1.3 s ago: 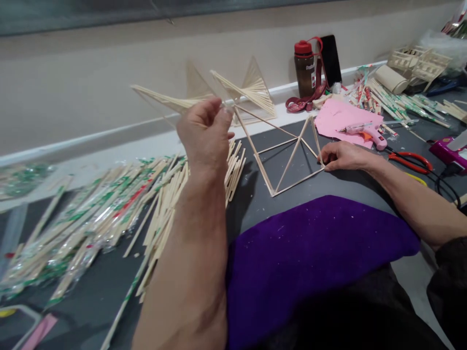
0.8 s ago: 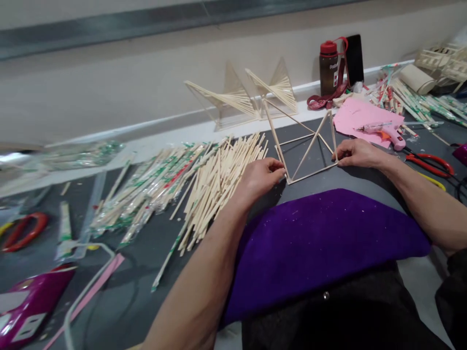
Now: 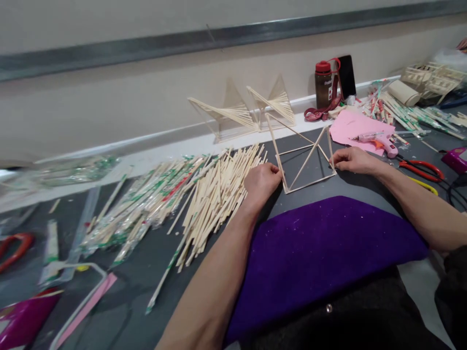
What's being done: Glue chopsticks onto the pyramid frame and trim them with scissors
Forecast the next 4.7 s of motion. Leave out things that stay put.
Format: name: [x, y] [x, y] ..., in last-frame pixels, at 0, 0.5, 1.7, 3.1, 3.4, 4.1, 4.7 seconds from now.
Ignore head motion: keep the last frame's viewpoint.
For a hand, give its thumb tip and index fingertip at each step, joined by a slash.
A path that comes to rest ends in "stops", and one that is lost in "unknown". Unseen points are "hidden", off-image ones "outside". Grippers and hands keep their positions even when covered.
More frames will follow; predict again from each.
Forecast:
chopstick pyramid frame: [301, 157] [295, 171] [296, 170] [308, 161] [308, 161] [313, 157] [306, 161]
left hand: [282, 172]/[279, 175] [276, 178]/[273, 181] [277, 179]/[275, 181] [283, 182]/[284, 187] [284, 181]/[283, 187] [283, 186]/[282, 187] [290, 203]/[292, 204]
right hand: [338, 168]/[331, 168] [336, 164]/[330, 167] [326, 151]/[322, 154] [335, 161]/[328, 163] [335, 158]/[329, 161] [339, 155]/[336, 158] [357, 171]/[355, 172]

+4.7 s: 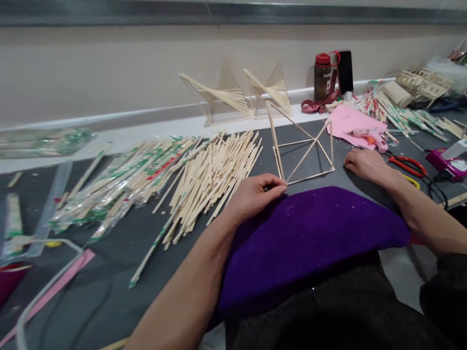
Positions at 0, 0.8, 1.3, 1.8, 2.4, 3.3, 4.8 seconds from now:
left hand: [282, 188]/[284, 191] [268, 181]/[270, 187] unknown
right hand: [349, 164]/[346, 166] [308, 198]/[310, 200] [120, 228]/[120, 243] [241, 192]/[244, 194] [285, 188]/[279, 189] [350, 162]/[350, 162] [407, 101]/[353, 132]

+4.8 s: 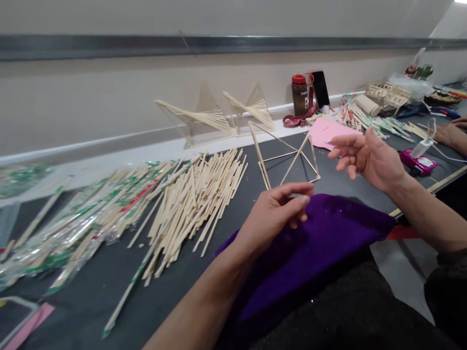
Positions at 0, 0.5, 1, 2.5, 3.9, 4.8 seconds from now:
left hand: [311, 200]/[313, 189] [319, 191]/[323, 191] [313, 188]/[321, 190] [333, 220]/[327, 226] [265, 189]/[273, 186] [265, 189]/[271, 185]
right hand: [367, 117]/[330, 144] [344, 151]/[334, 150] unknown

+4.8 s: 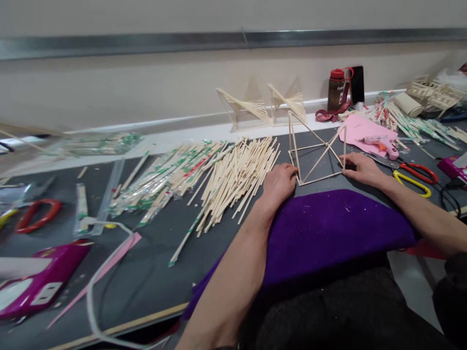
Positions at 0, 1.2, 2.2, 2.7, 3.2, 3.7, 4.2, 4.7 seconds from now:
left hand: [293, 175]/[298, 173] [295, 174]/[300, 172] [295, 174]/[301, 173] [294, 174]/[300, 172] [294, 174]/[300, 173] [291, 174]/[297, 170] [277, 175]/[279, 176] [243, 173]/[251, 172]
right hand: [344, 172]/[338, 164] [312, 116]/[315, 113] [320, 56]/[326, 59] [400, 73]/[398, 87] [364, 136]/[364, 140] [344, 176]/[344, 168] stops

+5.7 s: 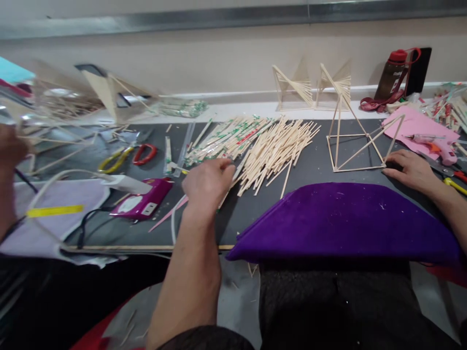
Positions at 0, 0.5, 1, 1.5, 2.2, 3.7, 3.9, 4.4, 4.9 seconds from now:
bundle of bare wooden chopsticks: [276, 153] [276, 153] [276, 153] [275, 146] [274, 147] [242, 97] [229, 81] [269, 96] [283, 111]
short chopstick piece: [286, 180] [286, 180] [299, 168] [321, 156] stops
left hand: [232, 165]/[228, 163] [231, 170]/[233, 170] [294, 178]/[292, 182] [287, 154]/[285, 155] [280, 166]/[266, 156] [259, 114]/[252, 108] [256, 83]/[239, 81] [291, 118]/[282, 109] [299, 136]/[294, 131]

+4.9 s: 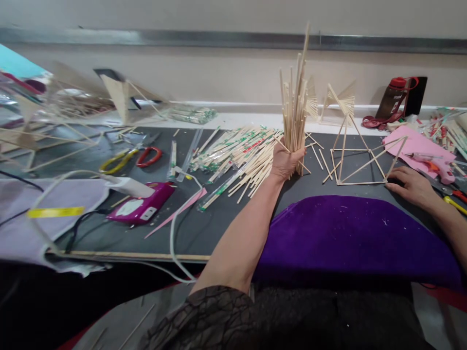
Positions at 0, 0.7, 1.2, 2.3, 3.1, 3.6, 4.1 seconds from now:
bundle of bare wooden chopsticks: [293, 126] [274, 115] [283, 126] [281, 127] [269, 117] [243, 114] [277, 117]
single wooden chopstick: hidden [274, 202] [274, 202] [274, 202] [269, 209] [284, 174] [298, 161]
left hand: [306, 149]/[301, 144] [299, 144]/[294, 138] [298, 153]/[295, 148] [293, 154]/[292, 147] [286, 147]/[283, 138] [272, 136]/[263, 130] [289, 146]/[286, 136]
right hand: [385, 184]/[383, 181] [385, 184]/[383, 181] [396, 191]/[393, 196] [311, 178]/[309, 178] [280, 201]/[277, 201] [300, 174]/[297, 174] [301, 167]/[296, 167]

